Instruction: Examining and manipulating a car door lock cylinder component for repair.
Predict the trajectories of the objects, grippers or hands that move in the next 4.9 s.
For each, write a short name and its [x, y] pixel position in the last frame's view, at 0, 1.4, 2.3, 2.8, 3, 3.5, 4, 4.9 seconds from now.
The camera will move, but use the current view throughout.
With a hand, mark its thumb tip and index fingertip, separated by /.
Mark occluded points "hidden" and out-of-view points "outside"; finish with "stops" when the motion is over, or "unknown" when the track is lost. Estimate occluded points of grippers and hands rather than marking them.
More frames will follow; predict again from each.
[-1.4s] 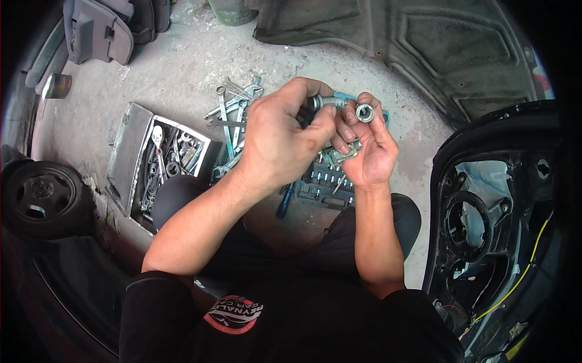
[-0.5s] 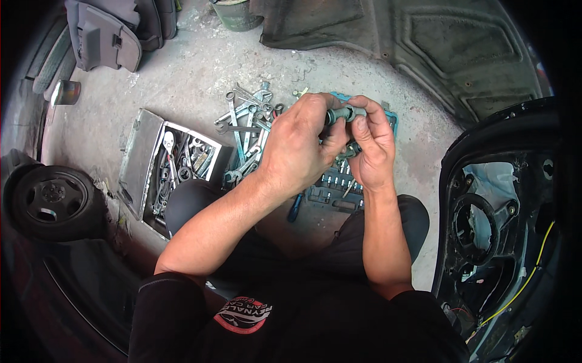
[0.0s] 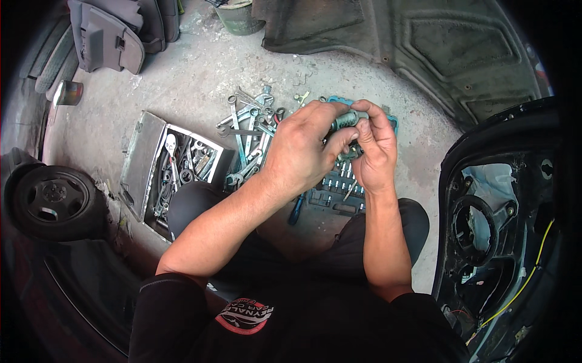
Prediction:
metal lock cylinder core: [343, 121] [335, 124] [343, 125] [345, 125] [346, 126] [342, 132] [344, 132] [347, 126]
metal lock cylinder sleeve: [361, 117] [352, 119] [356, 124] [361, 124] [360, 124] [353, 128] [358, 130] [363, 122]
left hand: [347, 128]/[345, 109] [343, 131]/[338, 118] [337, 138]/[338, 111] [335, 138]/[335, 112] [337, 138]/[341, 120] [335, 143]/[338, 127] [341, 143]/[341, 130] [348, 144]/[337, 119]
right hand: [364, 118]/[353, 103] [348, 124]/[344, 108] [352, 127]/[349, 113] [356, 128]/[355, 111] [356, 130]/[354, 113] [352, 134]/[345, 115] [351, 137]/[349, 119] [364, 125]/[355, 110]

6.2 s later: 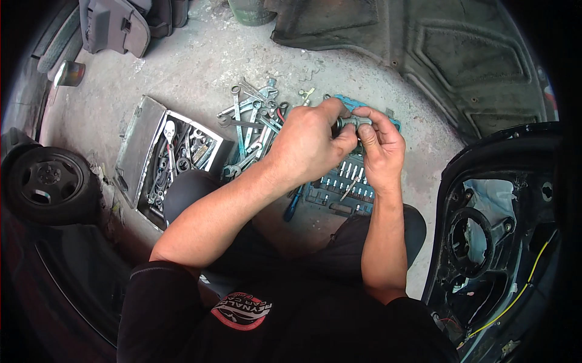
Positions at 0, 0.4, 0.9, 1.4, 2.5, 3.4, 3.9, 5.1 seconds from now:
metal lock cylinder core: [346, 123] [349, 122] [348, 119] [351, 123] [347, 126] [348, 130] [349, 123] [439, 127]
metal lock cylinder sleeve: [362, 122] [364, 120] [365, 116] [358, 123] [357, 127] [361, 129] [358, 121] [428, 118]
small metal lock lever bracket: hidden [361, 147] [363, 145] [355, 158] [357, 161] [355, 164] [349, 157] [400, 158]
left hand: [343, 128]/[337, 118] [348, 130]/[345, 115] [350, 130]/[341, 114] [345, 126]/[349, 119] [345, 136]/[340, 119] [356, 148]/[348, 121] [342, 127]/[350, 109] [258, 149]/[257, 136]
right hand: [359, 123]/[356, 110] [366, 121]/[357, 109] [375, 113]/[361, 106] [369, 117]/[346, 114] [368, 120]/[346, 115] [376, 118]/[350, 116] [370, 114]/[345, 111] [462, 123]/[420, 98]

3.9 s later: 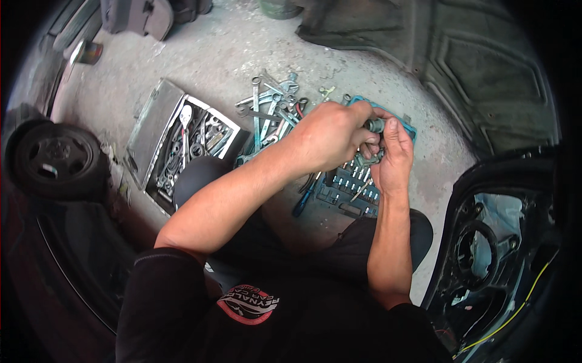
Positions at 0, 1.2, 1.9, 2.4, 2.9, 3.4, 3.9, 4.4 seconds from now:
metal lock cylinder core: [374, 125] [459, 140] [455, 141] [426, 124] [403, 109] [395, 107] [393, 110] [320, 152]
metal lock cylinder sleeve: [382, 124] [450, 131] [444, 134] [415, 116] [393, 104] [386, 102] [386, 103] [330, 137]
small metal lock lever bracket: [369, 159] [418, 167] [421, 174] [396, 160] [381, 149] [374, 145] [369, 145] hidden
left hand: [367, 129]/[376, 112] [277, 141]/[277, 128] [142, 130]/[144, 130] [149, 169]/[150, 170] [148, 191]/[152, 192] [165, 185]/[165, 190] [157, 160]/[157, 161] [258, 147]/[255, 131]
right hand: [394, 119]/[371, 113] [481, 140]/[445, 110] [460, 137]/[436, 114] [428, 113]/[406, 98] [408, 103]/[380, 91] [402, 97]/[378, 87] [399, 103]/[383, 88] [302, 162]/[324, 117]

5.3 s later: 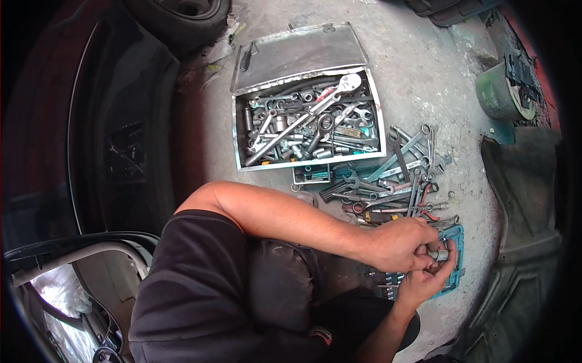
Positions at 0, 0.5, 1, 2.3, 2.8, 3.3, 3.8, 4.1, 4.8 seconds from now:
metal lock cylinder core: [431, 254] [428, 255] hidden [417, 261] [412, 253] [415, 253] [413, 256] [416, 255] [423, 272]
metal lock cylinder sleeve: [441, 256] [439, 258] [435, 257] [425, 258] [418, 257] [420, 256] [416, 258] [420, 263] [430, 275]
left hand: [423, 265]/[432, 249] [425, 264]/[428, 256] [425, 255]/[424, 261] [423, 254]/[418, 253] [409, 259]/[407, 256] [413, 259]/[414, 253] [406, 261]/[408, 252] [410, 259]/[416, 250] [416, 275]/[432, 268]
right hand: [420, 247]/[449, 241] [424, 256]/[448, 241] [410, 254]/[446, 240] [406, 253]/[419, 246] [409, 256]/[426, 247] [408, 253]/[427, 248] [401, 251]/[421, 249] [402, 249]/[420, 247] [410, 265]/[435, 263]

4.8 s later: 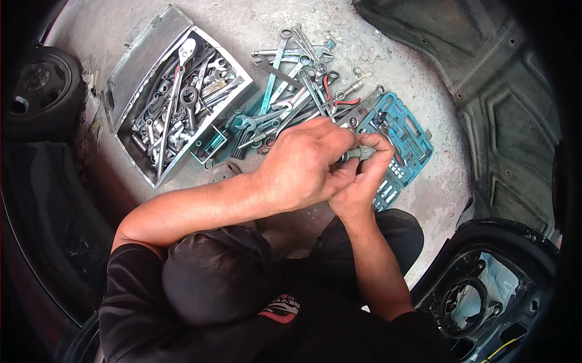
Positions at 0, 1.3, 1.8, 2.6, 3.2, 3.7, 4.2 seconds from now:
metal lock cylinder core: [350, 154] [340, 145] [342, 144] [338, 132] [340, 137] [342, 141] [348, 146]
metal lock cylinder sleeve: [366, 152] [356, 148] [358, 146] [354, 145] [354, 143] [351, 146] [360, 147]
left hand: [346, 162]/[356, 143] [339, 156]/[336, 140] [338, 154]/[339, 136] [332, 141]/[342, 124] [336, 145]/[343, 128] [336, 148]/[346, 133] [335, 156]/[344, 142]
right hand: [332, 157]/[363, 137] [372, 140]/[347, 137] [377, 140]/[350, 136] [375, 140]/[350, 132] [374, 139]/[350, 129] [366, 140]/[346, 135] [363, 142]/[362, 134]

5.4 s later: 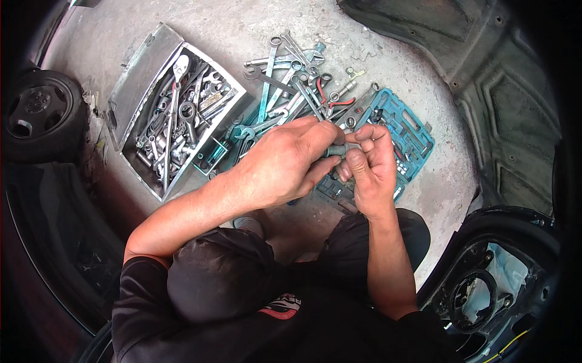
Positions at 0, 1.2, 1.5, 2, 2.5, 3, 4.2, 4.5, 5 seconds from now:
metal lock cylinder core: [336, 150] [334, 151] [333, 154] [337, 141] [421, 101] [456, 148] [462, 159] [466, 162] [473, 171]
metal lock cylinder sleeve: [353, 148] [355, 149] [350, 153] [354, 141] [419, 163] [448, 176] [464, 161] [464, 170] [472, 176]
small metal lock lever bracket: hidden hidden hidden [348, 179] [398, 191] [422, 196] [441, 203] [447, 211] [443, 213]
left hand: [327, 162]/[332, 143] [333, 163]/[335, 142] [330, 166]/[333, 146] [336, 156]/[336, 131] [419, 119]/[426, 98] [454, 161]/[464, 137] [453, 161]/[469, 159] [454, 160]/[474, 159] [462, 172]/[478, 169]
right hand: [347, 151]/[357, 134] [354, 146]/[360, 133] [349, 151]/[353, 144] [368, 130]/[355, 129] [441, 137]/[419, 137] [468, 154]/[455, 154] [472, 171]/[471, 142] [478, 180]/[472, 147] [487, 187]/[468, 161]

